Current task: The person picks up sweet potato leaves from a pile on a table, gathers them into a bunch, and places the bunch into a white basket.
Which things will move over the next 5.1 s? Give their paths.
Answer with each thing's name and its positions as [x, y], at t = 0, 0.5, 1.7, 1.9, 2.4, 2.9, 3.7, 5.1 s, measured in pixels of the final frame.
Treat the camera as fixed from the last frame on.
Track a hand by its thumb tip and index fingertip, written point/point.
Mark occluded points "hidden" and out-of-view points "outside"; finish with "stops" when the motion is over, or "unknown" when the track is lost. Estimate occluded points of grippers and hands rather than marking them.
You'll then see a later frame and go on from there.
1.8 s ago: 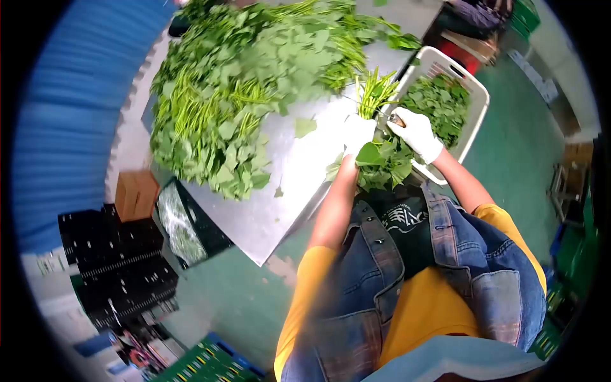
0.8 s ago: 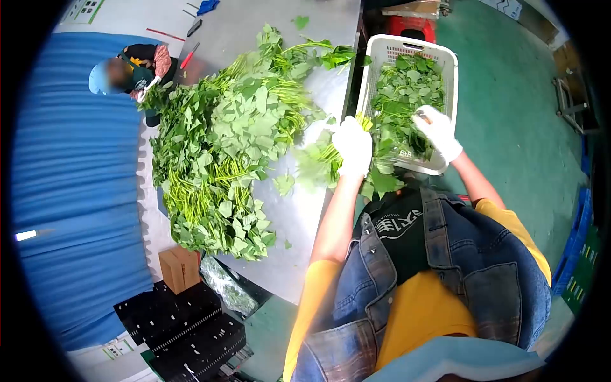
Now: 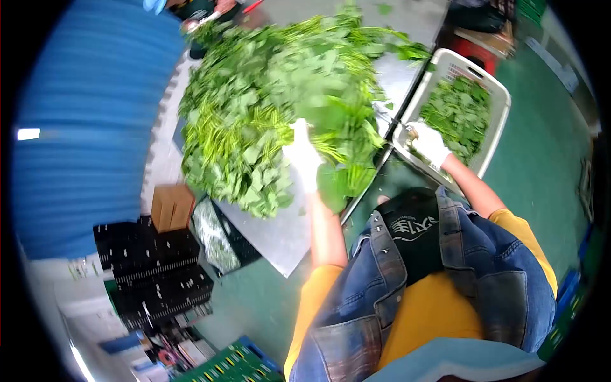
large bunch of sweet potato leaves: [336, 138] [238, 183] [249, 144] [251, 139] [264, 135] [257, 134] [280, 132] outside
knife with wooden handle: [403, 127] [302, 191] [316, 178] stops
left hand: [304, 123]/[303, 125] [244, 190]/[247, 189] [259, 148]/[261, 147] [261, 144]/[263, 143] [272, 127]/[273, 127] [270, 135]/[271, 134] [318, 107]/[297, 76] [326, 179]/[298, 170]
right hand: [414, 138]/[410, 127] [311, 184]/[302, 180] [436, 114]/[442, 110] [417, 109]/[420, 110] [334, 103]/[339, 113] [422, 116]/[428, 108] [340, 111]/[316, 77] [374, 1]/outside

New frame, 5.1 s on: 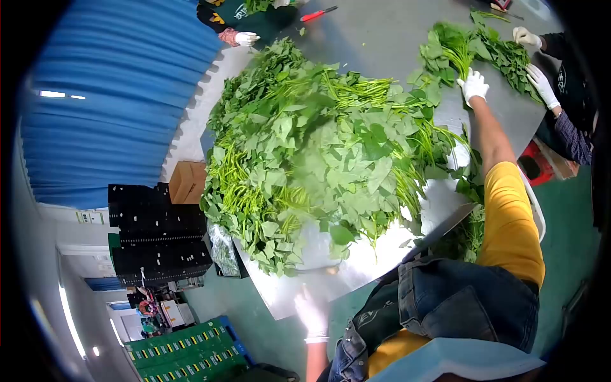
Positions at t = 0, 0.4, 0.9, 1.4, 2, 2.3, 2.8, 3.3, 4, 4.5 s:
large bunch of sweet potato leaves: [451, 53] [454, 69] stops
small bunch of sweet potato leaves: hidden hidden hidden hidden [297, 264] [294, 275] [299, 265] [296, 262] [302, 246] [317, 258]
leafy sweet potato stems: hidden hidden hidden hidden hidden [403, 175] [362, 211] [359, 196] [335, 240] [363, 260]
left hand: [324, 297]/[304, 285] [338, 301]/[332, 291] [348, 293]/[347, 280] [345, 283]/[347, 276] [322, 278]/[321, 272] [303, 272]/[316, 266] [323, 264]/[329, 259] [325, 261]/[328, 256] [342, 246]/[341, 240] [355, 266]/[351, 262]
right hand: [459, 80]/[470, 68] [455, 124]/[461, 103] [379, 261]/[389, 253] [368, 262]/[366, 264] [406, 217]/[411, 210] [416, 193]/[424, 189] [378, 248]/[376, 252] [380, 245]/[378, 246] [371, 286]/[364, 274] [356, 288]/[356, 280]

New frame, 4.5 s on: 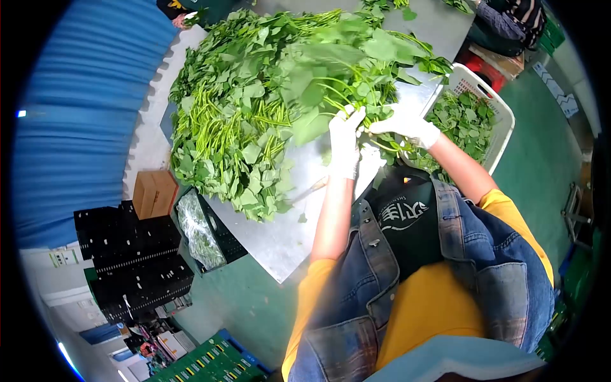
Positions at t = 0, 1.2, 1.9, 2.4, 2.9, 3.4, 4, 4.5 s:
small bunch of sweet potato leaves: [320, 119] [319, 83] [284, 130] [257, 187] [270, 187] [273, 196] [287, 170] [306, 130]
leafy sweet potato stems: [368, 95] [430, 90] [474, 111] hidden hidden hidden hidden hidden
leafy sweet potato stems: hidden hidden hidden hidden hidden hidden [357, 69] [363, 55]
left hand: [362, 112]/[357, 110] [342, 89]/[336, 85] [318, 117]/[318, 109] [274, 163]/[278, 156] [294, 162]/[300, 157] [289, 177]/[296, 172] [315, 154]/[320, 149] [355, 118]/[352, 109]
right hand: [374, 129]/[369, 127] [444, 129]/[437, 125] [452, 134]/[460, 119] [423, 142]/[422, 139] [326, 123]/[320, 116] [406, 105]/[407, 100] [379, 84]/[371, 94] [396, 91]/[390, 104]

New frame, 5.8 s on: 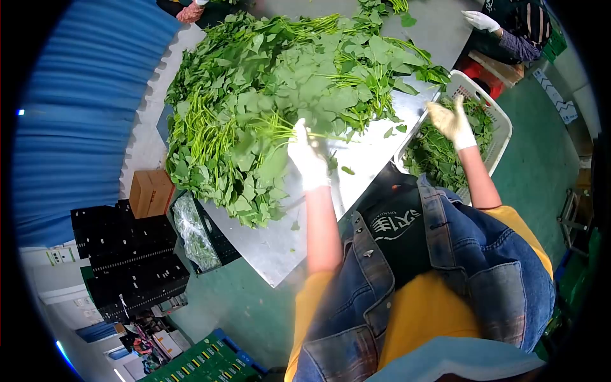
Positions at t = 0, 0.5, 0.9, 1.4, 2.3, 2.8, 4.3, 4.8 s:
small bunch of sweet potato leaves: [275, 132] [267, 144] [278, 136] [297, 113] [318, 107] [312, 105] [271, 144] [292, 127]
leafy sweet potato stems: hidden [380, 74] [364, 77] [346, 88] [366, 103] [408, 88] hidden hidden
left hand: [300, 124]/[304, 121] [290, 136]/[295, 123] [324, 123]/[319, 114] [343, 112]/[336, 103] [363, 119]/[358, 118] [344, 111]/[345, 110] [317, 125]/[312, 117] [337, 124]/[334, 120]
right hand: [451, 96]/[429, 100] [388, 101]/[389, 107] [378, 118]/[379, 121] [370, 137]/[372, 144] [370, 125]/[366, 125] [396, 123]/[389, 118] [341, 99]/[344, 94] [341, 122]/[344, 100]

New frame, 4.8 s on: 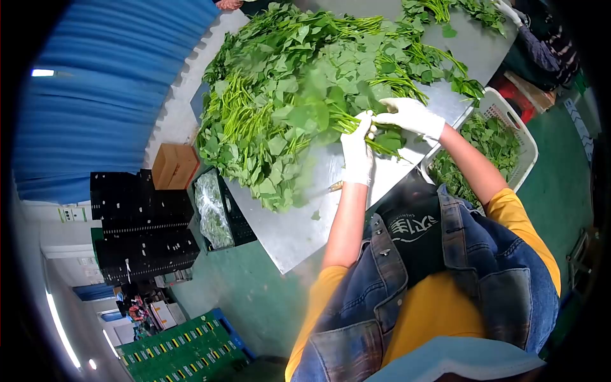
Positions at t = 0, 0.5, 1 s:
small bunch of sweet potato leaves: [329, 117] [306, 133] [306, 143]
left hand: [373, 119]/[371, 116] [340, 124]/[347, 120] [337, 130]/[344, 128]
right hand: [377, 118]/[382, 99] [482, 117]/[487, 110] [421, 87]/[423, 94]

